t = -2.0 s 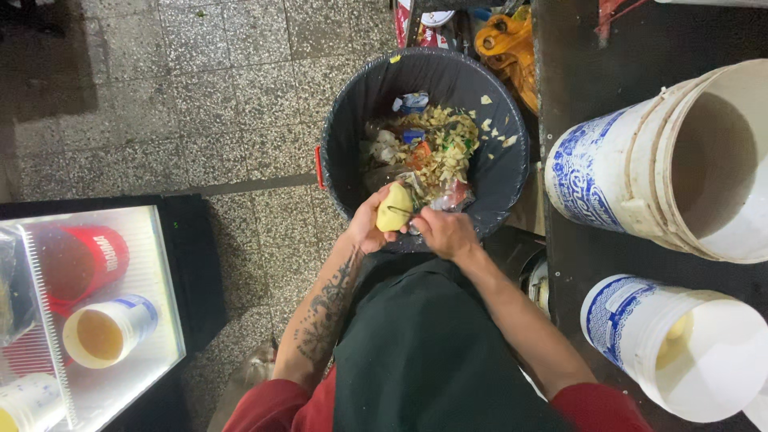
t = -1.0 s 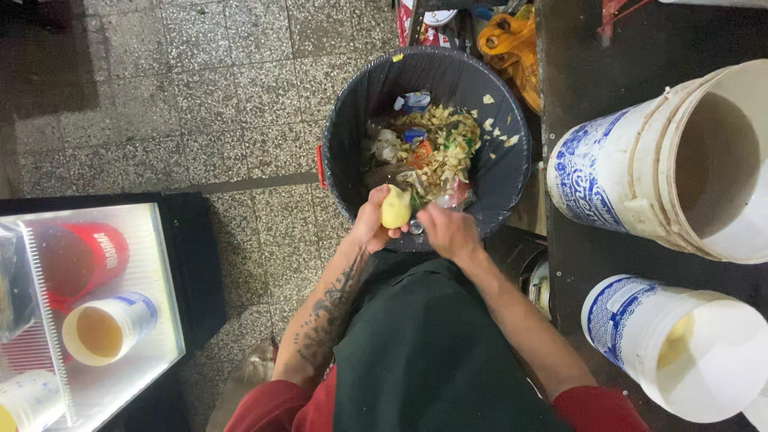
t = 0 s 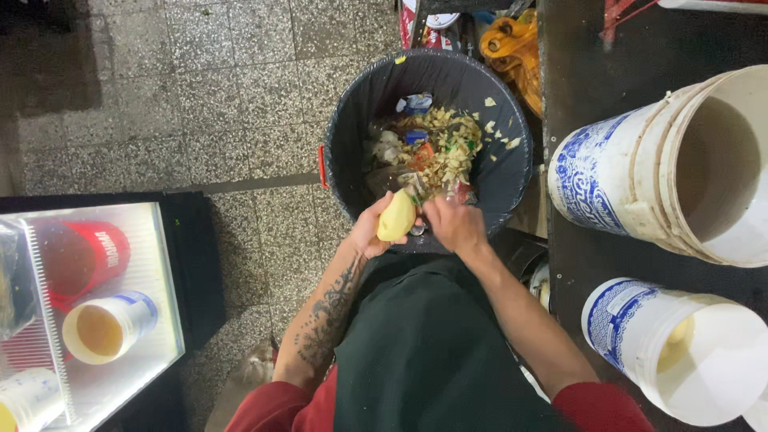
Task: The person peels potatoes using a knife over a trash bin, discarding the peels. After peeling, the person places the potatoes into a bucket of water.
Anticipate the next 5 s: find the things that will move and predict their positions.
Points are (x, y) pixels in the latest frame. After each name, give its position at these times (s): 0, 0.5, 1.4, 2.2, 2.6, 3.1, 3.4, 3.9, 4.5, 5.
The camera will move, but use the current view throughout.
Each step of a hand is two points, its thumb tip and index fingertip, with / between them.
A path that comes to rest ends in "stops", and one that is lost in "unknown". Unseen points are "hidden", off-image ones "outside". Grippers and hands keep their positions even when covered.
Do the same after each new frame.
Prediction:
peeled pale yellow potato: (397, 216) (393, 208) (397, 206) (396, 208) (412, 182) (486, 175) (582, 176) outside (656, 341) (640, 326)
red-handled peeling knife: (422, 203) (420, 216) (423, 208) (474, 179) (457, 185) (489, 247) (510, 285) (546, 329) (571, 357) (576, 359)
left hand: (394, 190)/(414, 195) (389, 188)/(406, 195) (395, 188)/(407, 199) (404, 217)/(401, 179) (386, 161)/(410, 161) (474, 191)/(476, 138) (558, 207)/(587, 130) (753, 392)/outside (638, 325)/(659, 332) (616, 305)/(616, 291)
right hand: (422, 206)/(440, 214) (421, 222)/(434, 228) (414, 216)/(430, 221) (485, 171)/(464, 202) (457, 190)/(452, 208) (503, 248)/(495, 251) (515, 285)/(501, 293) (556, 331)/(533, 339) (575, 363)/(550, 363) (580, 362)/(554, 363)

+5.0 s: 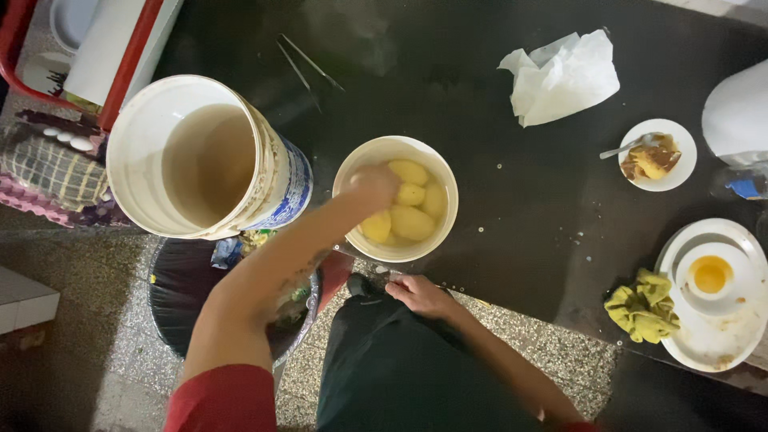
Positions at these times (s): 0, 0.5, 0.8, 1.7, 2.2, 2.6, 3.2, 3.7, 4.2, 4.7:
long brown-skinned potato: hidden hidden hidden hidden hidden hidden (227, 140) (251, 151) (259, 157) (244, 134)
red-handled peeling knife: (391, 281) (369, 283) (354, 281) (321, 263) (316, 267) (324, 268) (327, 272) (332, 267) (337, 262) (343, 256)
left hand: (390, 203)/(384, 194) (346, 135)/(323, 133) (163, 92)/(138, 101) (259, 174)/(262, 164) (260, 161)/(258, 131) (247, 161)/(249, 156) (223, 163)/(226, 121) (241, 173)/(265, 135) (255, 177)/(270, 134) (235, 158)/(236, 123)
right hand: (384, 286)/(392, 298) (368, 290)/(383, 301) (357, 288)/(368, 297) (321, 271)/(333, 284) (315, 272)/(330, 284) (324, 273)/(338, 284) (328, 273)/(338, 283) (335, 244)/(344, 248) (328, 241)/(339, 238) (341, 257)/(350, 261)

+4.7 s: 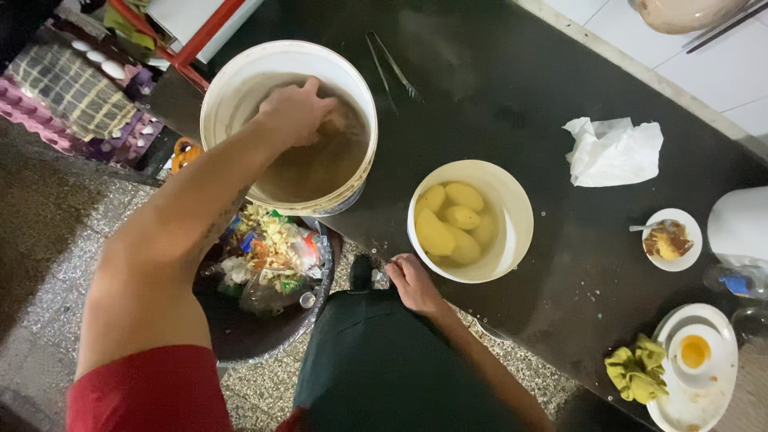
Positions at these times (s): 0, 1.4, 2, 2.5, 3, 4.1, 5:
long brown-skinned potato: (335, 120) (279, 89) (320, 118) (335, 117) (326, 123) (300, 97) (252, 90)
red-handled peeling knife: (386, 264) (385, 271) (395, 276) (391, 272) (385, 271) (385, 270) (393, 287)
left hand: (318, 141)/(330, 107) (289, 74)/(260, 54) (332, 127)/(317, 112) (340, 136)/(343, 121) (344, 121)/(323, 110) (313, 123)/(271, 78) (250, 86)/(231, 68)
right hand: (387, 265)/(390, 270) (393, 270)/(394, 278) (404, 278)/(403, 286) (398, 277)/(399, 287) (389, 276)/(394, 287) (392, 272)/(393, 282) (399, 287)/(402, 299)

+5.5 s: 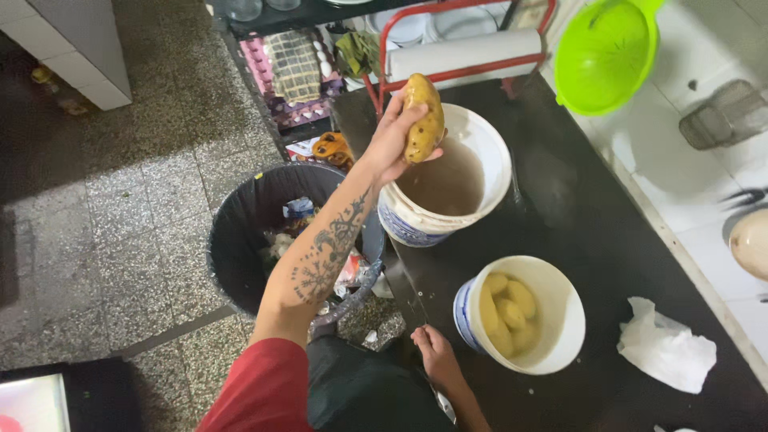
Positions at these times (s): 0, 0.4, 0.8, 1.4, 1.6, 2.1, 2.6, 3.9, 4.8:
long brown-skinned potato: (421, 118) (296, 168) (293, 253) (290, 266) (289, 265) (286, 267) (282, 274) (278, 266) (285, 271)
red-handled peeling knife: (418, 326) (377, 285) (301, 258) (309, 255) (308, 253) (303, 252) (300, 258) (321, 248) (314, 249)
left hand: (425, 107)/(421, 91) (283, 147)/(308, 148) (282, 243)/(299, 241) (280, 253)/(299, 254) (279, 251)/(298, 256) (279, 252)/(297, 260) (274, 262)/(290, 269) (271, 253)/(290, 259) (277, 254)/(297, 264)
right hand: (418, 329)/(414, 343) (379, 290)/(373, 296) (300, 264)/(306, 261) (306, 260)/(317, 258) (308, 256)/(317, 262) (307, 257)/(317, 260) (298, 266)/(310, 266) (321, 250)/(330, 253) (313, 250)/(325, 256)

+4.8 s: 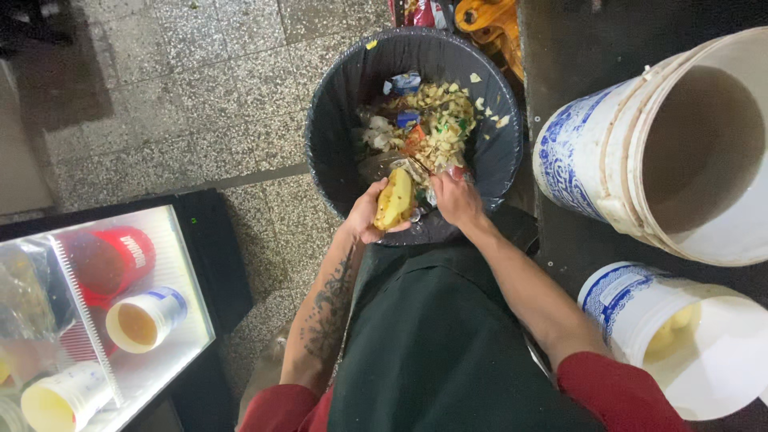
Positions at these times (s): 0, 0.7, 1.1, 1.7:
red-handled peeling knife: (431, 175) (410, 206) (434, 181) (414, 204)
right hand: (430, 179)/(440, 186) (417, 211)/(426, 213) (431, 185)/(442, 193) (413, 212)/(427, 214)

